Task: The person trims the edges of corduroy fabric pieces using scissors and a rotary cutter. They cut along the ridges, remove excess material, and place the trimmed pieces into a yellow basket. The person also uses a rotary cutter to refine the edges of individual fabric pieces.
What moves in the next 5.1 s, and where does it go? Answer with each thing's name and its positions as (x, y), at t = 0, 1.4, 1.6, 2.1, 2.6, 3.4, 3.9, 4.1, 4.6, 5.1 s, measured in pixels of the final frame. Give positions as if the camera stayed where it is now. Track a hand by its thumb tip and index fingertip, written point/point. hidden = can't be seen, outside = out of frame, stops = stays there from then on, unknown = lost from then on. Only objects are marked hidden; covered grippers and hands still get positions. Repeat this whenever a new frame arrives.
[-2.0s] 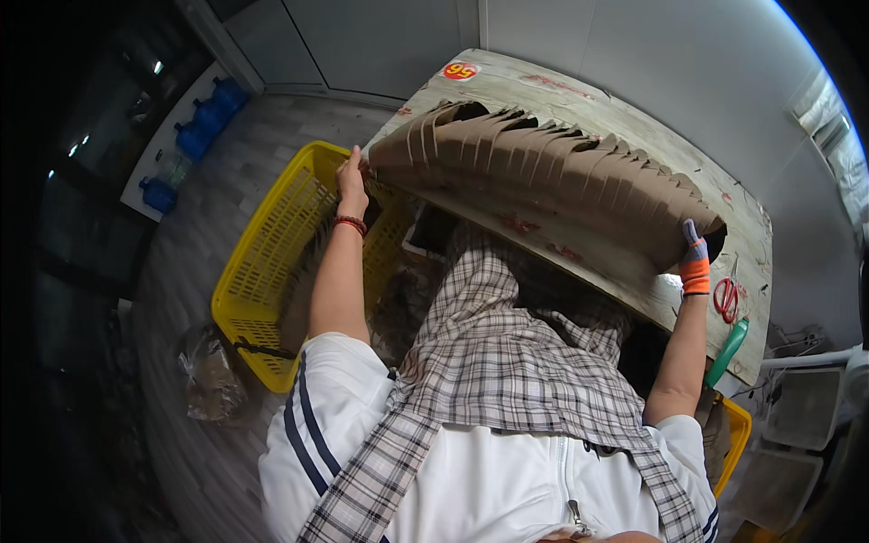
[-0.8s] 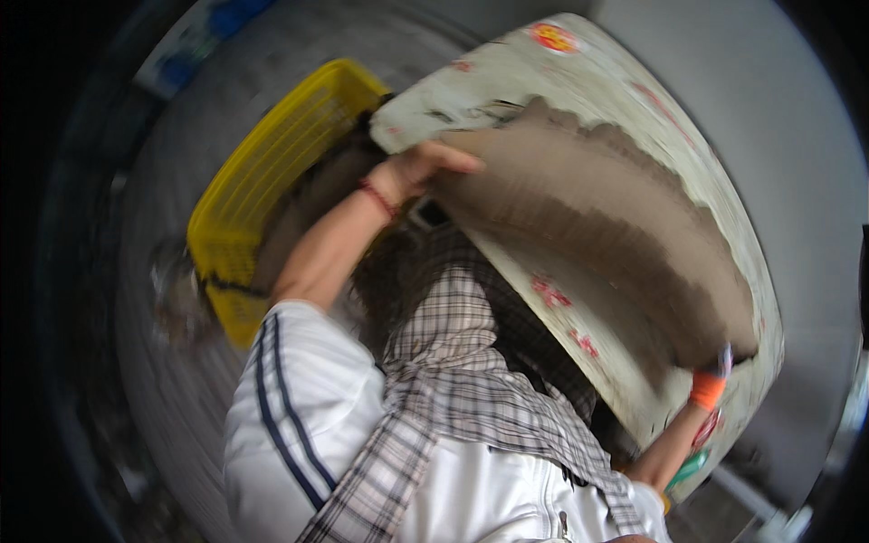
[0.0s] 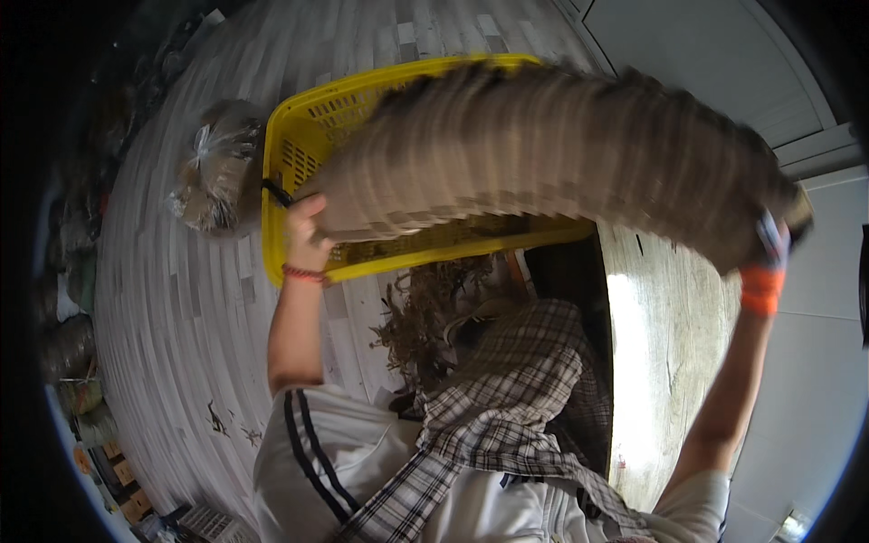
long stack of brown fabric pieces: (550, 147) (637, 339) stops
long stack of brown fabric pieces: hidden hidden hidden outside outside (549, 521) (550, 532) (553, 537) outside outside
left hand: (318, 200)/(335, 173) (368, 154)/(333, 149) (601, 208)/(593, 158) (611, 415)/(645, 404) (616, 389)/(651, 380) (653, 509)/(662, 515) (608, 499)/(622, 490) (611, 497)/(621, 488) (602, 517)/(600, 510) (594, 511)/(602, 507)
right hand: (774, 233)/(767, 217) (612, 410)/(643, 387) (618, 449)/(653, 438) (608, 463)/(637, 465) (619, 446)/(646, 446) outside outside outside outside outside

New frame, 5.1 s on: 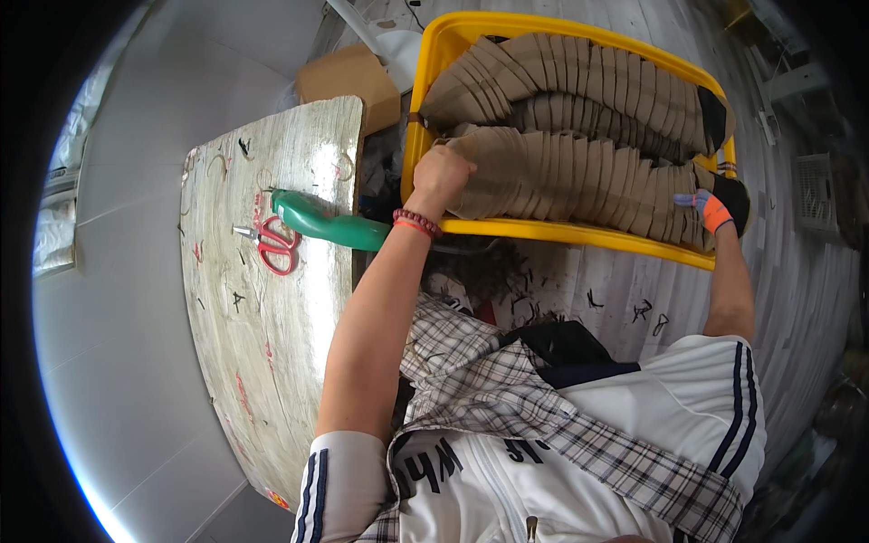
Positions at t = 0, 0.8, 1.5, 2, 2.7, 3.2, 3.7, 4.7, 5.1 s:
long stack of brown fabric pieces: (584, 179) (590, 185) (589, 156) (444, 57) (90, 452) (172, 350) (167, 372) (174, 365) (174, 365)
green electric cutter: (326, 225) (326, 225) (326, 225) (326, 225) (326, 225) (326, 225) (326, 225) (507, 117) (513, 410)
brown fabric shoe upper: hidden hidden hidden hidden hidden hidden hidden (310, 540) (342, 491)
left hand: (472, 178)/(455, 169) (482, 152)/(475, 156) (486, 138)/(488, 127) (198, 226)/(204, 193) outside (210, 486)/(214, 465) (211, 472)/(229, 460) outside (356, 531)/(345, 523)
right hand: (690, 196)/(689, 199) (682, 197)/(669, 194) (692, 184)/(690, 169) (715, 82)/(712, 51) unknown

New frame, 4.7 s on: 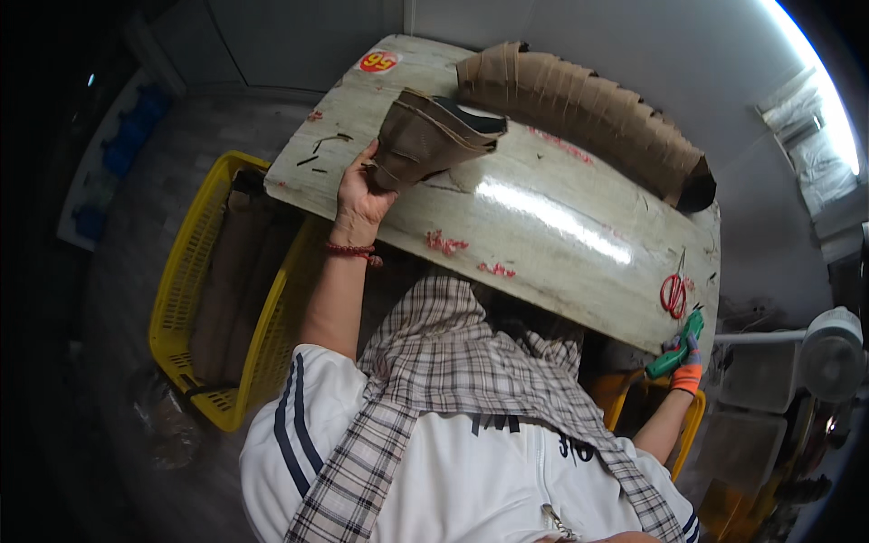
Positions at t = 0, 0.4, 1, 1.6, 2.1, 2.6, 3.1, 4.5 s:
green electric cutter: (678, 346) (686, 329) (617, 332) (607, 337) (594, 302) (583, 282) (590, 252) (609, 246)
brown fabric shoe upper: (428, 138) (496, 204) (509, 231) (516, 239) (518, 202) (513, 199) (511, 170) (426, 117)
left hand: (371, 142)/(389, 134) (432, 192)/(452, 187) (452, 206)/(473, 205) (466, 209)/(485, 211) (467, 207)/(485, 197) (477, 223)/(489, 199) (496, 244)/(496, 240) (422, 116)/(425, 108)
right hand: (692, 335)/(684, 333) (687, 331)/(678, 326) (599, 348)/(630, 317) (587, 353)/(620, 318) (571, 319)/(594, 292) (566, 295)/(583, 271) (575, 266)/(583, 251) (603, 252)/(624, 234)

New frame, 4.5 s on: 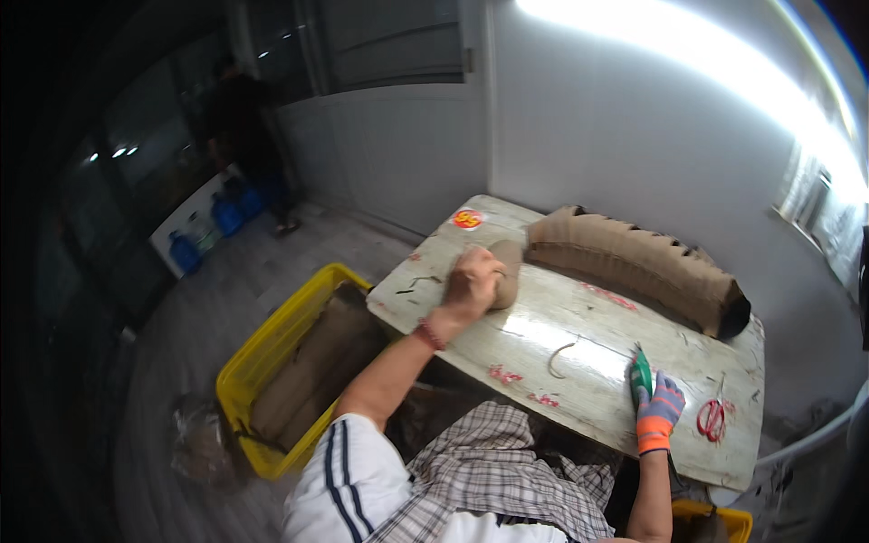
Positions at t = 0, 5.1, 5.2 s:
left hand: (495, 273)/(498, 267) (489, 303)/(482, 295) (490, 301)/(482, 295)
right hand: (642, 390)/(662, 372) (634, 413)/(657, 402) (633, 412)/(657, 399)

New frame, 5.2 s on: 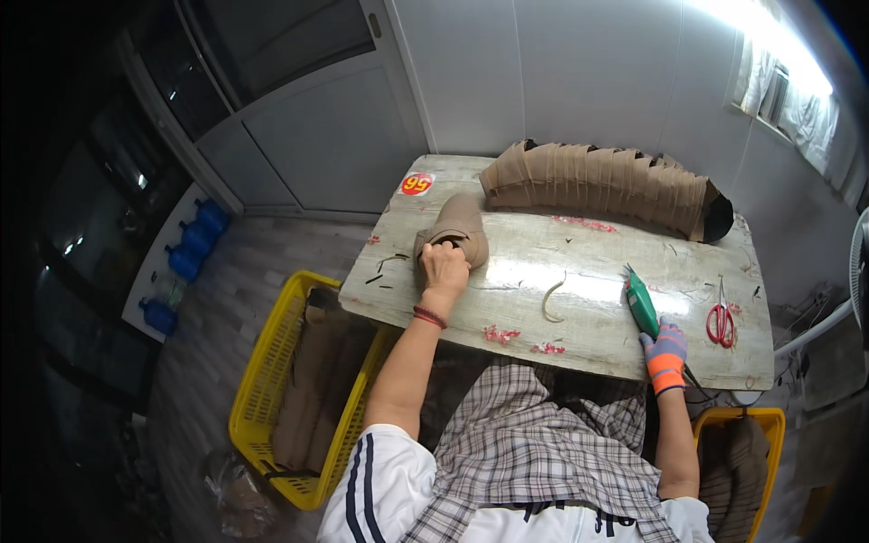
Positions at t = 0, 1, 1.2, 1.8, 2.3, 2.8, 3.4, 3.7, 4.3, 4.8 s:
green electric cutter: (641, 305) (661, 338) (646, 366) (635, 378) (626, 370) (616, 350) (619, 354) (618, 349) (641, 324) (657, 329)
brown fabric shoe upper: (458, 232) (460, 213) (460, 213) (460, 213) (460, 213) (460, 213) (460, 213) (460, 213) (460, 213) hidden
brown fabric shoe upper: hidden (533, 286) (546, 299) (550, 312) (565, 302) (571, 286) (564, 271) (567, 274) (579, 279) (447, 209)
left hand: (465, 262)/(456, 258) (482, 279)/(497, 275) (495, 292)/(509, 289) (500, 298)/(514, 297) (511, 293)/(528, 287) (526, 309)/(544, 293) (535, 303)/(537, 287) (554, 314)/(552, 294) (570, 344)/(573, 334) (457, 258)/(441, 257)
right hand: (643, 336)/(663, 317) (649, 363)/(666, 345) (637, 393)/(660, 364) (629, 405)/(649, 374) (618, 402)/(637, 371) (605, 384)/(628, 351) (605, 384)/(627, 357) (604, 378)/(626, 352) (630, 350)/(635, 345) (648, 347)/(672, 342)

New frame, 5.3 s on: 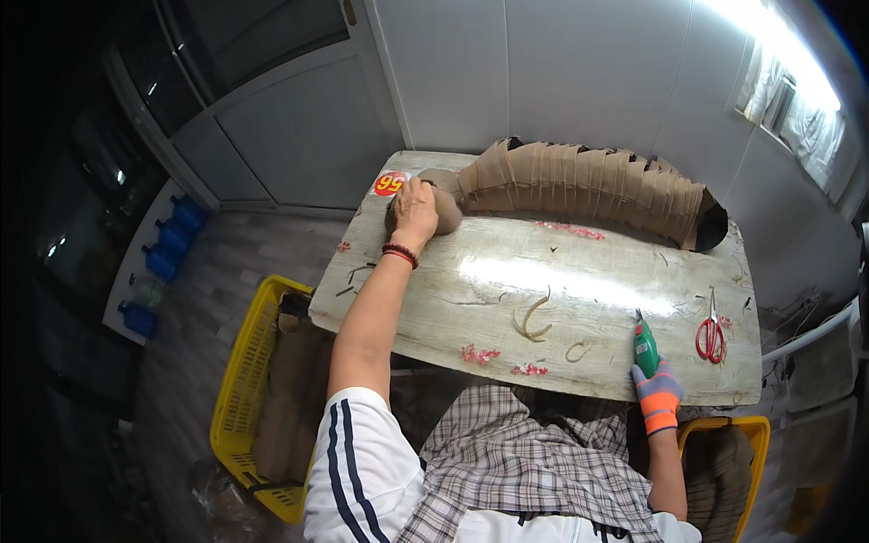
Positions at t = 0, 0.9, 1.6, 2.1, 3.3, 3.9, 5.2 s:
green electric cutter: (645, 350) (651, 351) (640, 378) (653, 412) (633, 375) (637, 368) (656, 353)
brown fabric shoe upper: hidden (497, 197) (508, 307) (557, 334) (574, 304) (580, 302) (429, 288)
left hand: (426, 206)/(427, 193) (511, 234)/(496, 245) (442, 294)/(466, 286) (500, 312)/(524, 309) (541, 337)/(551, 312) (557, 350)/(561, 329) (441, 331)/(419, 331)
right hand: (636, 368)/(662, 355) (638, 373)/(662, 363) (632, 403)/(657, 380) (642, 436)/(674, 408) (622, 405)/(646, 378) (624, 396)/(650, 371) (647, 375)/(651, 375)

